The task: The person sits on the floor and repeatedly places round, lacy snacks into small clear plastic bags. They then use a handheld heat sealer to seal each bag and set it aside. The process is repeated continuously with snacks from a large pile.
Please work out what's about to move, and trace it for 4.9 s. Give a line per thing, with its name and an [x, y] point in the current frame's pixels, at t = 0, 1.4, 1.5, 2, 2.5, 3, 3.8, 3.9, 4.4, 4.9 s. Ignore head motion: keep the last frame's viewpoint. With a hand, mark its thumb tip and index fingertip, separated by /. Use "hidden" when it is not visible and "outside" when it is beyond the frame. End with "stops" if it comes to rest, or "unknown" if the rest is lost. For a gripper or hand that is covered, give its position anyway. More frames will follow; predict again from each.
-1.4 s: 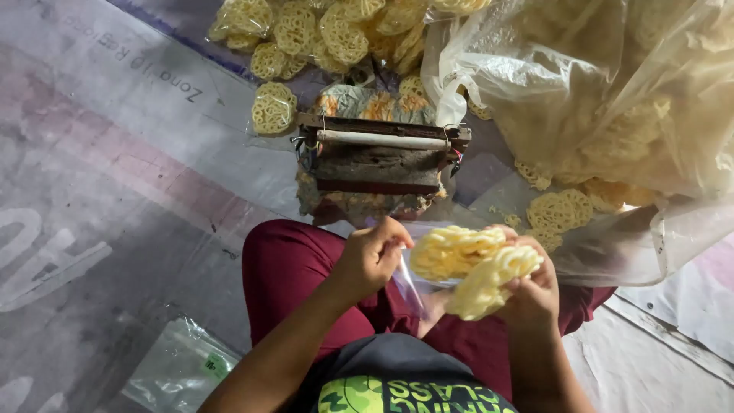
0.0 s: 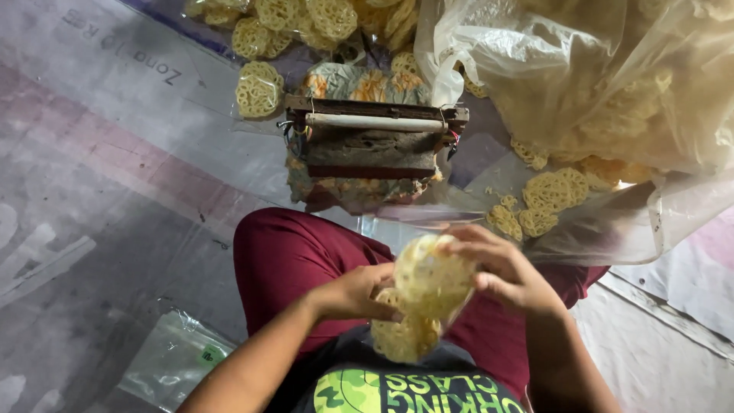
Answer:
small clear plastic bag: [422, 301] [423, 240] [421, 242] [404, 227] [390, 188] [390, 186] [417, 247] [413, 244] [382, 259] [374, 170]
handful of round lacy crackers: [422, 296] [414, 243] [412, 246] [402, 227] [390, 190] [390, 189] [415, 252] [404, 246] [384, 259] [375, 170]
left hand: [411, 321]/[419, 287] [366, 238]/[370, 245] [367, 235]/[366, 245] [352, 221]/[360, 211] [346, 139]/[346, 145] [341, 135]/[344, 141] [361, 221]/[369, 222] [336, 218]/[348, 224] [366, 247]/[360, 226] [412, 259]/[408, 235]
right hand: [470, 285]/[439, 252] [482, 249]/[484, 260] [473, 246]/[474, 254] [441, 232]/[435, 230] [425, 145]/[425, 148] [424, 141]/[422, 143] [461, 208]/[450, 216] [506, 208]/[489, 211] [405, 285]/[391, 235] [490, 175]/[483, 168]

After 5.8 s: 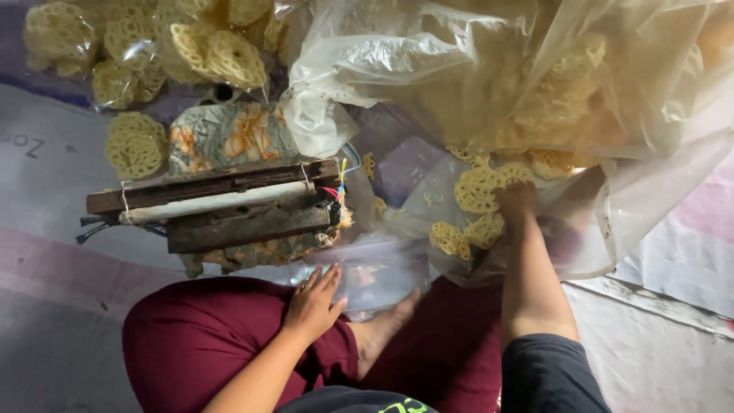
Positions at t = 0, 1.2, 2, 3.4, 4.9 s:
small clear plastic bag: [373, 275] [260, 367] [306, 341] [299, 387] [272, 370]
handful of round lacy crackers: [493, 187] [401, 251] [296, 339] [283, 405] [238, 410]
left hand: [344, 300]/[339, 270] [249, 329]/[258, 328] [294, 358]/[305, 325] [290, 384]/[298, 362] [188, 380]/[196, 371]
right hand: [499, 193]/[502, 204] [424, 268]/[439, 251] [319, 354]/[313, 333] [313, 354]/[313, 347] [337, 359]/[327, 359]

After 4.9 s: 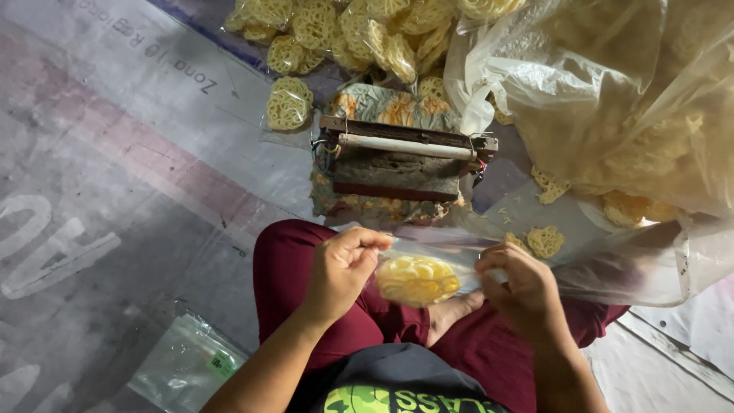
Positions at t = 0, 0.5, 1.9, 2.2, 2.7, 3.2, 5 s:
small clear plastic bag: [424, 271] [414, 208] [421, 258] [430, 271] [450, 280] hidden hidden
handful of round lacy crackers: [417, 280] [411, 209] [421, 259] [430, 276] [454, 280] hidden hidden
large translucent sack of crackers: [617, 120] [617, 120] [617, 120] [617, 120] [617, 120] [640, 109] hidden
left hand: [377, 252]/[392, 244] [384, 180]/[385, 183] [395, 229]/[402, 228] [371, 243]/[382, 244] [395, 289]/[391, 228] [334, 238]/[318, 219] [333, 232]/[318, 219]
right hand: [481, 274]/[476, 270] [462, 182]/[459, 178] [461, 241]/[455, 237] [464, 306]/[436, 258] [484, 291]/[453, 264] [622, 119]/[666, 119] unknown

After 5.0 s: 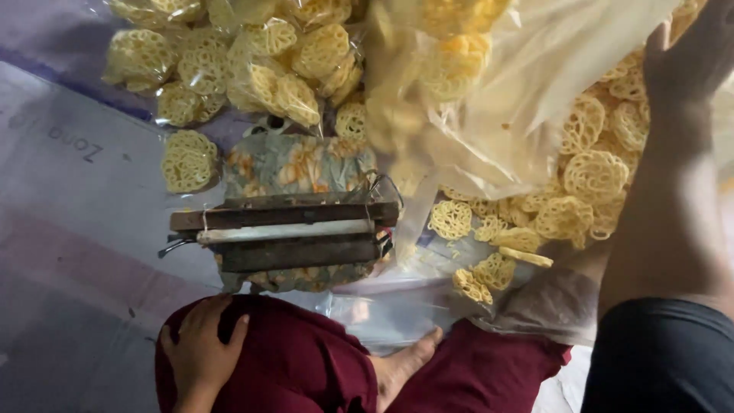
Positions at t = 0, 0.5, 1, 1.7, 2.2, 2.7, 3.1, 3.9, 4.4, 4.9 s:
small clear plastic bag: hidden hidden hidden hidden hidden hidden [400, 310] [314, 379] outside [375, 388]
handful of round lacy crackers: hidden hidden hidden hidden hidden hidden hidden hidden [514, 277] [386, 395]
large translucent sack of crackers: hidden [585, 152] [585, 152] [562, 148] [585, 172] stops
sealed packet of crackers: [453, 57] [453, 57] [453, 57] [365, 67] [363, 98] stops
left hand: [246, 318]/[231, 301] [246, 317]/[232, 299] [242, 315]/[228, 299] [244, 316]/[231, 300] [243, 315]/[231, 297] [375, 334]/[375, 302] [367, 314]/[367, 289] [311, 357]/[311, 346] [290, 374]/[296, 367] [348, 376]/[365, 349]

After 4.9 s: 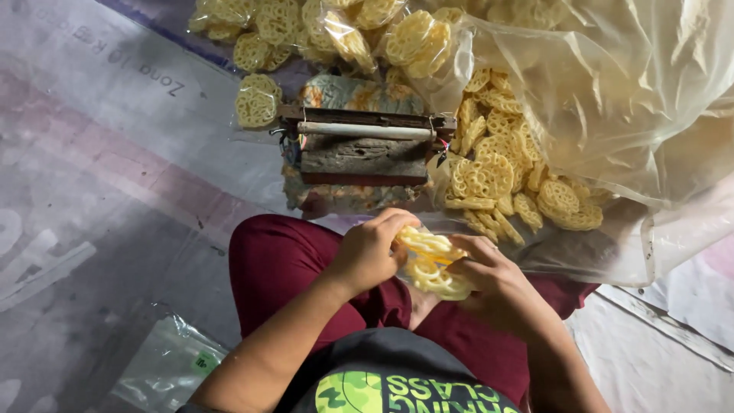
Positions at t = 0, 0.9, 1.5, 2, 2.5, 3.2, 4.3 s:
small clear plastic bag: [422, 262] [403, 284] [410, 302] [394, 313] [406, 270] [404, 269] [384, 201]
handful of round lacy crackers: [434, 262] [403, 284] [409, 302] [393, 316] [399, 281] [398, 274] [383, 202]
left hand: [401, 249]/[417, 227] [408, 257]/[410, 209] [413, 305]/[417, 290] [412, 294]/[422, 265] [395, 277]/[392, 225] [359, 254]/[365, 249] [351, 176]/[354, 177]
right hand: [459, 293]/[454, 273] [435, 269]/[432, 228] [445, 271]/[429, 248] [418, 277]/[415, 276] [459, 245]/[459, 221] [475, 255]/[473, 252] [426, 173]/[423, 171]

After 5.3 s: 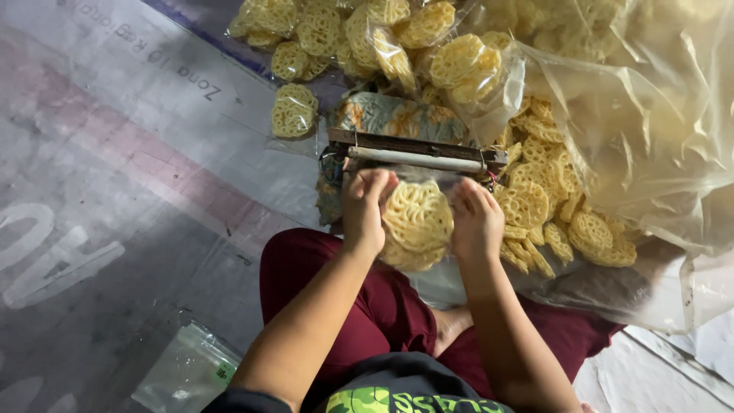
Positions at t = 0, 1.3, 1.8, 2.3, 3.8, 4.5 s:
small clear plastic bag: [417, 218] [431, 295] hidden hidden hidden hidden
handful of round lacy crackers: [415, 224] [429, 298] hidden hidden hidden hidden
small clear plastic bag: hidden hidden [443, 273] [440, 269] [429, 311] [445, 305]
handful of round lacy crackers: hidden hidden hidden [556, 267] [450, 316] [449, 302]
left hand: [389, 173]/[391, 177] [363, 275]/[371, 235] [422, 290]/[419, 266] [403, 263]/[398, 245] [427, 306]/[451, 283] [433, 309]/[452, 283]
right hand: [470, 185]/[466, 185] [468, 310]/[446, 279] [529, 236]/[540, 226] [562, 267]/[566, 262] [473, 334]/[463, 326] [476, 319]/[476, 303]

